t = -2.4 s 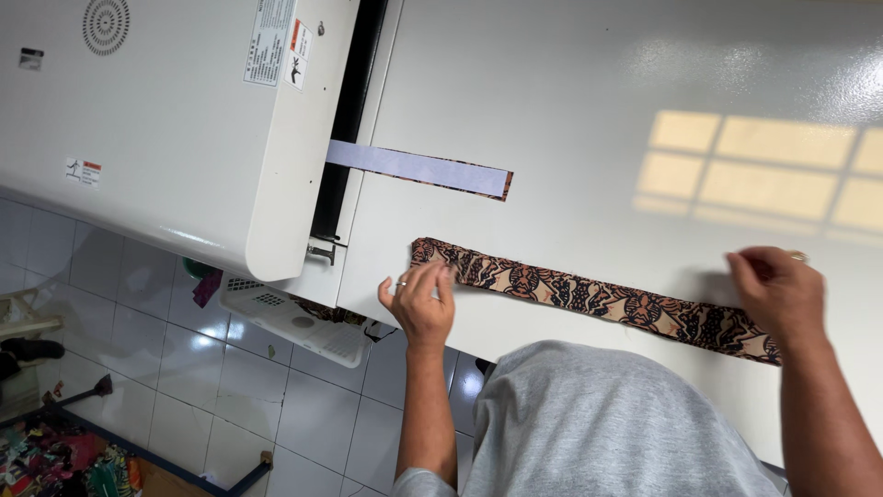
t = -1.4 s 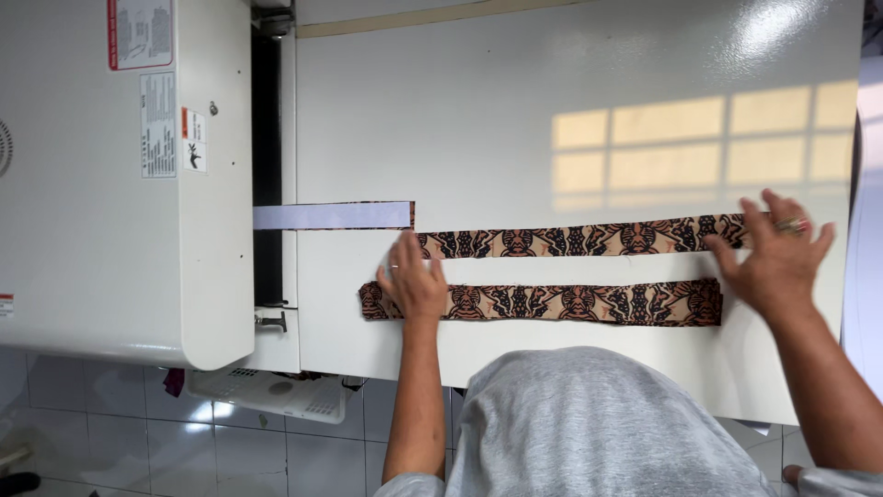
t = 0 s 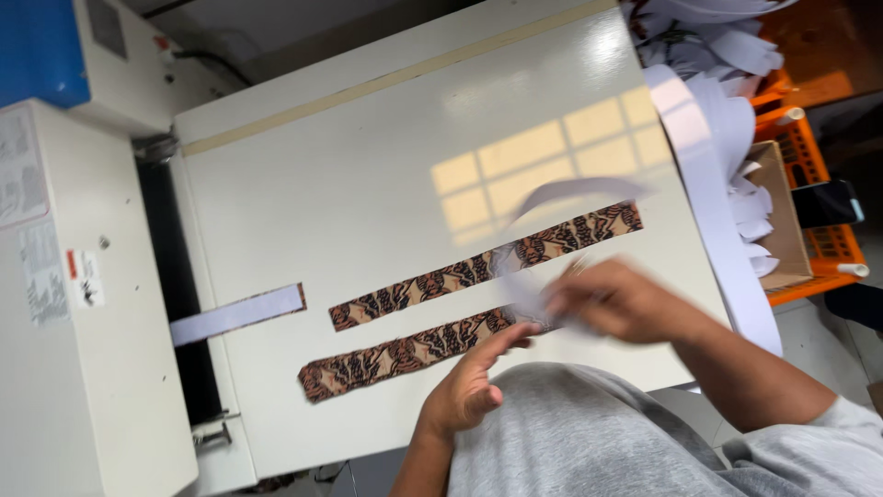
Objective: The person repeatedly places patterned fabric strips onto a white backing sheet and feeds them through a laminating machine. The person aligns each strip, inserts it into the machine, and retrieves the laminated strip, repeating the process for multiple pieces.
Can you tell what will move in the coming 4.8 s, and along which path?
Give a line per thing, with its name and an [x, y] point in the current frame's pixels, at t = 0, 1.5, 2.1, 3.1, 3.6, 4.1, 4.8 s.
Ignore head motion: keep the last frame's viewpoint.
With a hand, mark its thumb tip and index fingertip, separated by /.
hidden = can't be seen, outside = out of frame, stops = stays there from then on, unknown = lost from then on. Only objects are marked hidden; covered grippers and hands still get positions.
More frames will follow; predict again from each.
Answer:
patterned fabric strip: [486, 266] [486, 266] [486, 266] [480, 262] [385, 239] [325, 234] [300, 233]
white backing strip: [513, 242] [487, 259] [483, 260] [475, 254] [371, 228] [304, 221] [284, 222]
left hand: [478, 385]/[507, 331] [339, 319]/[332, 325] [339, 319]/[332, 324] [414, 310]/[373, 301] [324, 262]/[284, 266] [265, 255]/[226, 269] [251, 255]/[213, 271]
right hand: [573, 299]/[559, 302] [624, 211]/[633, 213] [619, 214]/[640, 217] [603, 239]/[608, 219] [512, 247]/[509, 215] [486, 223]/[485, 192] [491, 223]/[494, 193]

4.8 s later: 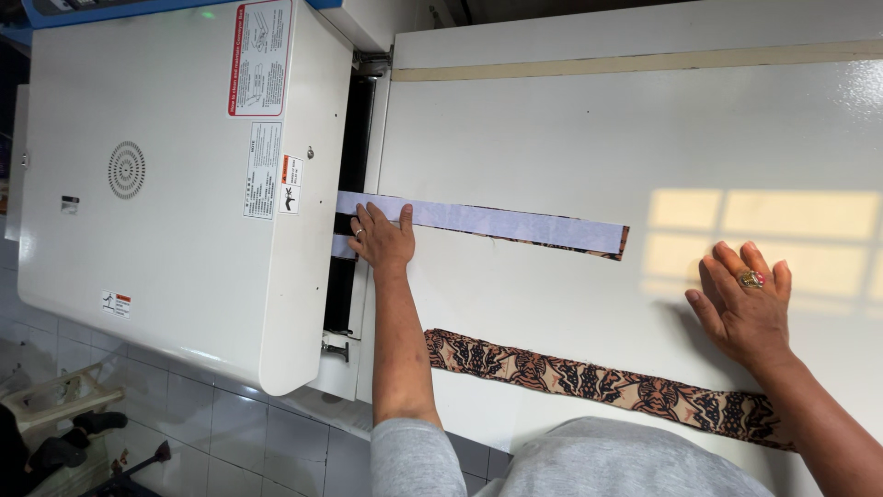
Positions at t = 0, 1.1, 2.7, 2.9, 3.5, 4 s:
patterned fabric strip: [486, 232] [444, 307] stops
white backing strip: [480, 221] [437, 288] stops
left hand: [410, 207]/[369, 206] [414, 375]/[411, 372] [455, 342]/[427, 327] [455, 345]/[427, 331] [524, 384]/[495, 353] outside/[520, 485]

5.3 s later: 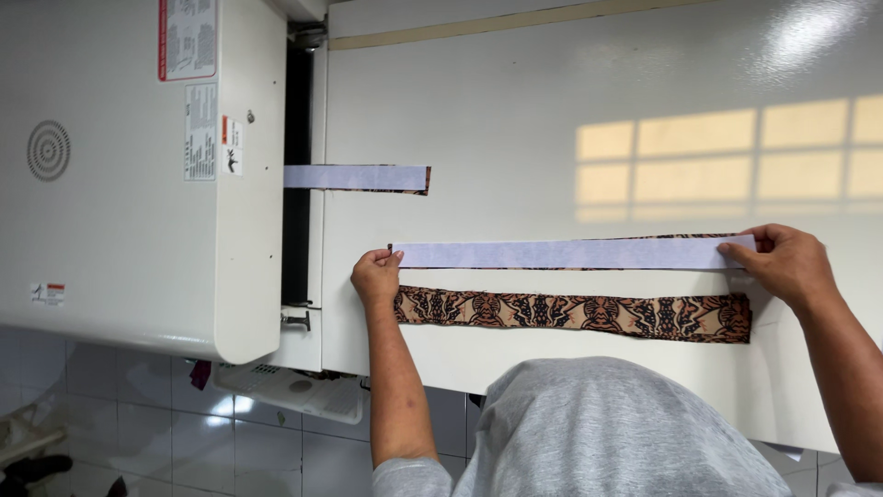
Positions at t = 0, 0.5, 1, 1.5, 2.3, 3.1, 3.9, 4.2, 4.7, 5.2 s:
patterned fabric strip: [577, 265] [577, 265] [577, 265] [578, 241] [437, 218] [400, 198] [388, 204] [395, 203] [389, 195] [373, 222]
white backing strip: [573, 254] [560, 255] [565, 253] [572, 248] [436, 226] [396, 205] [384, 212] [391, 210] [384, 203] [370, 226]
left hand: [398, 253]/[388, 256] [394, 256]/[383, 260] [396, 256]/[391, 255] [466, 260]/[434, 248] [365, 224]/[330, 228] [445, 244]/[410, 233] [433, 240]/[440, 239] [427, 224]/[428, 230] [430, 227]/[399, 237] [410, 294]/[382, 296]
right hand: [724, 251]/[743, 246] [719, 254]/[743, 247] [716, 254]/[745, 241] [727, 250]/[750, 232] [734, 226]/[747, 227] [511, 224]/[517, 198] [494, 220]/[500, 207] [491, 214]/[497, 206] [489, 213]/[496, 204] [552, 217]/[565, 213]

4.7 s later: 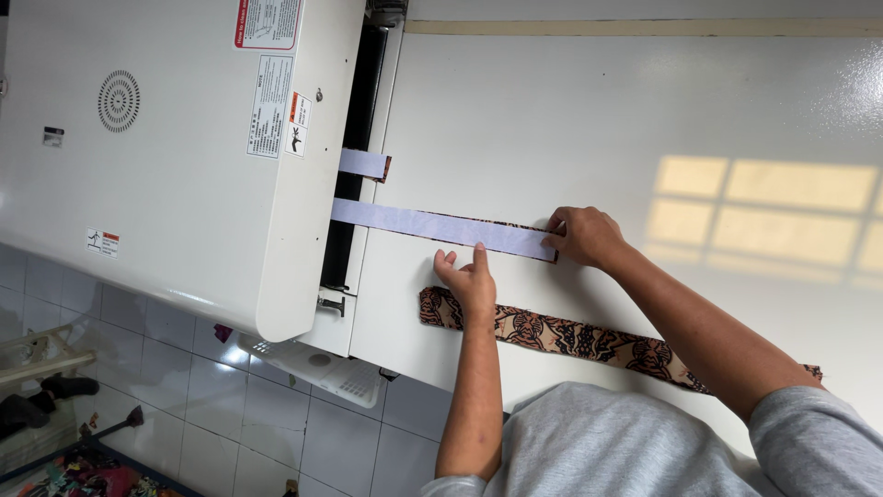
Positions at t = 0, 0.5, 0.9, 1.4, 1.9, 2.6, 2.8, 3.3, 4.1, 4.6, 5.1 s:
patterned fabric strip: [453, 220] [430, 255] stops
white backing strip: [446, 228] [426, 259] stops
patterned fabric strip: hidden hidden hidden hidden [613, 475] [693, 345] [717, 347] stops
white backing strip: hidden hidden hidden hidden hidden hidden hidden outside outside [603, 390] [679, 324]
left hand: [481, 247]/[444, 248] [446, 311]/[417, 306] [430, 317]/[421, 324] [426, 327]/[425, 321] [564, 394]/[570, 392] [511, 300]/[477, 268] [531, 315]/[495, 279] [503, 317]/[464, 285] [636, 433]/[643, 375] [464, 338]/[478, 325] [485, 282]/[482, 276]
right hand: [547, 243]/[555, 233] [616, 261]/[629, 257] [813, 312]/[824, 316] [805, 318]/[819, 323] [604, 435]/[600, 413] [808, 353]/[859, 320] [773, 377]/[828, 339] outside outside/[880, 408] [765, 464]/[766, 451] [879, 366]/[878, 371]

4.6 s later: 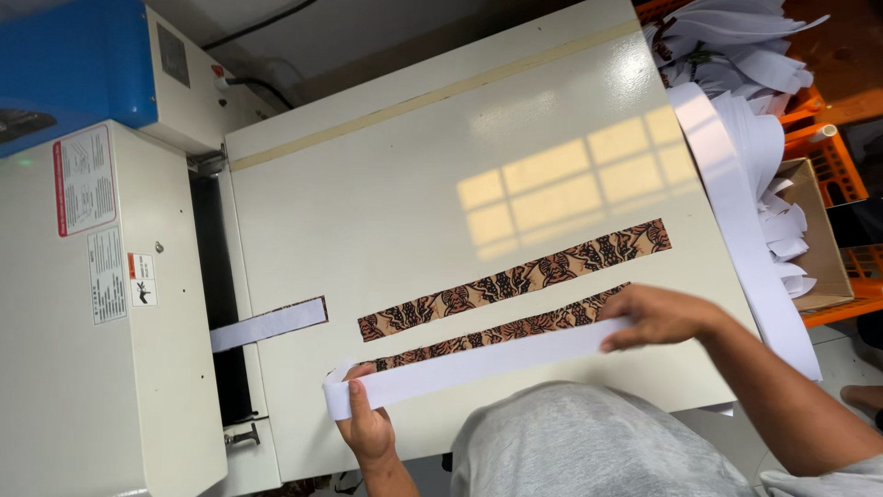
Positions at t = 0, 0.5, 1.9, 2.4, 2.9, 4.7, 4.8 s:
patterned fabric strip: [517, 280] [517, 280] [517, 280] [521, 290] [523, 284] [357, 269] [354, 269]
white backing strip: [476, 363] [522, 288] [524, 277] [521, 281] [519, 280] [358, 266] [355, 265]
left hand: [351, 382]/[363, 368] [370, 335]/[367, 332] [374, 334]/[360, 340] [409, 329]/[393, 322] [438, 327]/[406, 318] [297, 280]/[264, 291] [310, 283]/[280, 290]
right hand: [607, 350]/[610, 343] [657, 245]/[664, 250] [649, 236]/[666, 238] [649, 239]/[667, 236] [656, 242]/[669, 241] [614, 227]/[621, 229] [574, 222]/[581, 222]

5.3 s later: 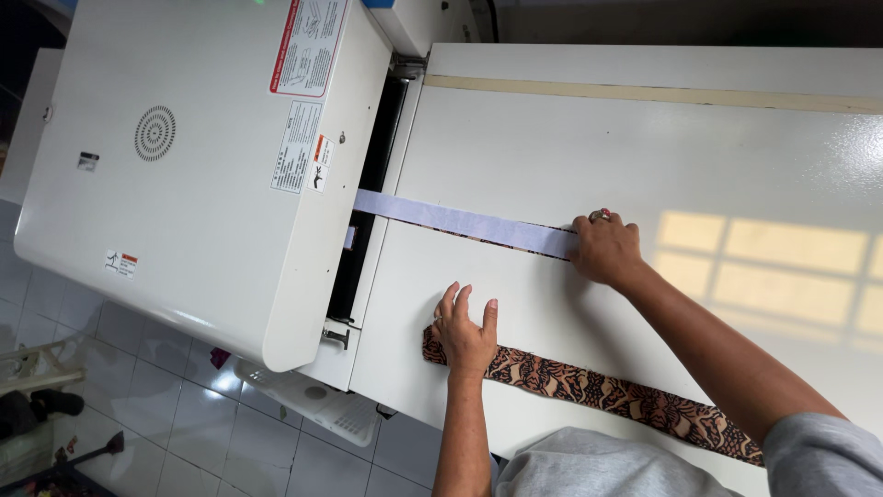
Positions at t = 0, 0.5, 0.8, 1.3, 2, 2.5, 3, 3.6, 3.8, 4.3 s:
patterned fabric strip: [476, 236] [477, 237] [477, 233] [474, 217] [464, 216] [460, 213] [442, 227] stops
white backing strip: [472, 225] [474, 224] [473, 223] [469, 224] [460, 219] [454, 217] [438, 227] stops
left hand: [494, 302]/[470, 288] [451, 256]/[462, 258] [425, 214]/[430, 219] [421, 216]/[416, 221] [439, 223]/[421, 226] [462, 231]/[443, 231] [455, 330]/[427, 321] [433, 352]/[430, 356] [426, 353]/[426, 357] [438, 358]/[437, 365]
right hand: [569, 255]/[578, 232] [561, 244]/[565, 235] [557, 244]/[562, 232] [548, 243]/[559, 233] [537, 235]/[545, 223] [538, 237]/[548, 224] [671, 288]/[684, 274] [837, 374]/[865, 379] [838, 373]/[863, 376] [844, 372]/[860, 377]

